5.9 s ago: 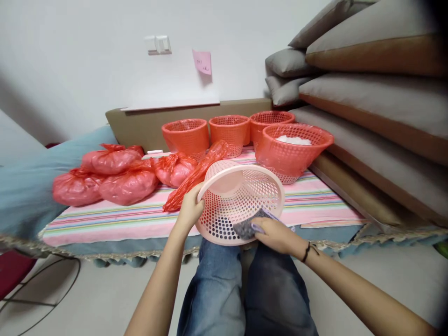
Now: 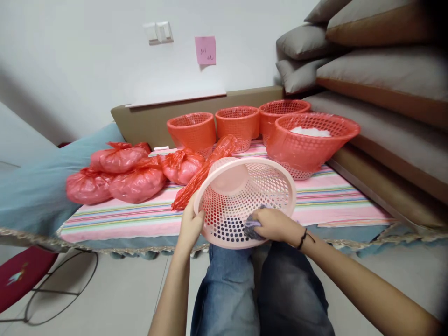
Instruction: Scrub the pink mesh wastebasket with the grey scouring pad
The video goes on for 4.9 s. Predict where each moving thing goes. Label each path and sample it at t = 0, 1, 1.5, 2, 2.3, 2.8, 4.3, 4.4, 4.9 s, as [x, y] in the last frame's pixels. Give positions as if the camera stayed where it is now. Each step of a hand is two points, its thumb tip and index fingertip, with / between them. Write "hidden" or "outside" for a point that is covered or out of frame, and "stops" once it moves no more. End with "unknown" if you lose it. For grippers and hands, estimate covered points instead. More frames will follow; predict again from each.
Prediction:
grey scouring pad: [255, 225] [224, 196] [237, 235] [270, 230] [250, 197] [228, 192] [247, 201] [242, 186] [228, 193]
left hand: [206, 210]/[206, 190] [206, 220]/[200, 203] [207, 220]/[202, 202] [208, 212]/[204, 194] [223, 225]/[212, 210] [219, 225]/[206, 208] [223, 223]/[212, 209] [222, 224]/[211, 209] [217, 225]/[207, 210]
right hand: [255, 225]/[255, 227] [214, 205]/[214, 198] [237, 257]/[222, 248] [265, 248]/[254, 241] [251, 183]/[245, 184] [219, 197]/[217, 190] [246, 190]/[241, 188] [238, 183]/[234, 178] [220, 200]/[215, 196]

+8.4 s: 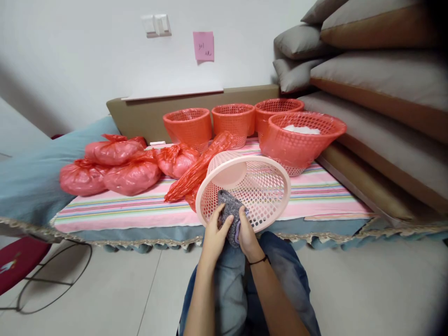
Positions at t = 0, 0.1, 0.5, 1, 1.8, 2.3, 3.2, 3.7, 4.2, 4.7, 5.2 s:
pink mesh wastebasket: [242, 191] [242, 191] [242, 191] [242, 191] [242, 191] [242, 191] [242, 191] [232, 194] [238, 193] stops
grey scouring pad: [230, 215] [228, 215] [219, 212] [216, 211] [214, 211] [222, 214] [223, 224] [219, 215] [228, 180] [221, 187] [221, 193]

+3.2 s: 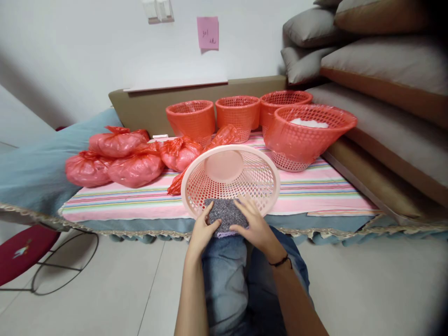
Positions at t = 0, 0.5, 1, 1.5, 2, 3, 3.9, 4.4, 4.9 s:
pink mesh wastebasket: [230, 184] [236, 187] [241, 187] [239, 188] [240, 188] [236, 187] [240, 190] [238, 190] [235, 188]
grey scouring pad: [225, 217] [222, 208] [231, 173] [223, 181] [223, 187] [242, 207] [223, 187] [232, 224] [266, 217]
left hand: [222, 220]/[214, 201] [195, 207]/[191, 202] [212, 209]/[202, 198] [213, 212]/[204, 201] [210, 206]/[205, 197] [205, 198]/[199, 188] [210, 214]/[204, 196] [208, 210]/[200, 193] [202, 200]/[201, 184]
right hand: [228, 226]/[231, 199] [229, 217]/[220, 203] [234, 178]/[226, 165] [218, 190]/[215, 178] [218, 194]/[213, 184] [250, 211]/[236, 203] [213, 191]/[212, 181] [230, 248]/[211, 228] [268, 241]/[247, 227]

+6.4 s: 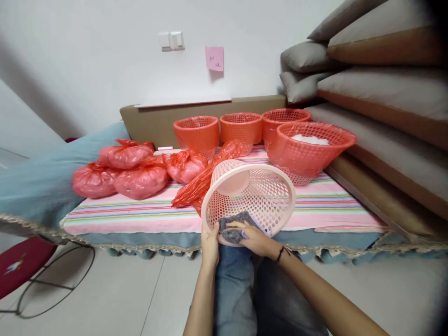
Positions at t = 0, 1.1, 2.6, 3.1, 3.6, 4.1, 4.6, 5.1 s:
pink mesh wastebasket: [247, 203] [255, 205] [256, 205] [252, 204] [259, 204] [252, 203] stops
grey scouring pad: [237, 228] [241, 187] [258, 247] [269, 242] [272, 241] [245, 244] [246, 196] [251, 207]
left hand: [219, 220]/[208, 207] [221, 226]/[216, 208] [222, 227]/[218, 209] [221, 227]/[215, 208] [225, 226]/[221, 207] [220, 223]/[216, 207] stops
right hand: [238, 241]/[223, 229] [235, 188]/[231, 182] [251, 259]/[243, 256] [260, 253]/[255, 251] [263, 252]/[250, 237] [237, 263]/[227, 233] [239, 194]/[237, 185] unknown

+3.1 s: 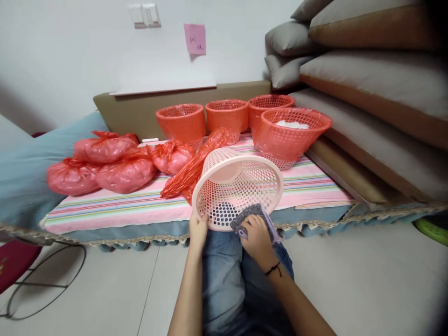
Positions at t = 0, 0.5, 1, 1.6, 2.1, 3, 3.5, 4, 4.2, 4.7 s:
pink mesh wastebasket: [237, 189] [243, 188] [237, 188] [239, 187] [238, 188] [243, 183] [247, 176] [234, 169] [235, 167] [236, 165]
grey scouring pad: [253, 222] [256, 221] [231, 225] [232, 183] [236, 192] [246, 214] hidden hidden hidden [256, 196]
left hand: [208, 213]/[202, 196] [212, 211]/[208, 194] [208, 209]/[203, 195] [208, 210]/[205, 197] [206, 211]/[203, 198] [213, 198]/[207, 185] [217, 184]/[213, 167] [239, 134]/[230, 138] [244, 127]/[232, 134] [246, 125]/[235, 131]
right hand: [245, 232]/[241, 231] [247, 231]/[236, 220] [224, 243]/[215, 218] [225, 181]/[223, 173] unknown

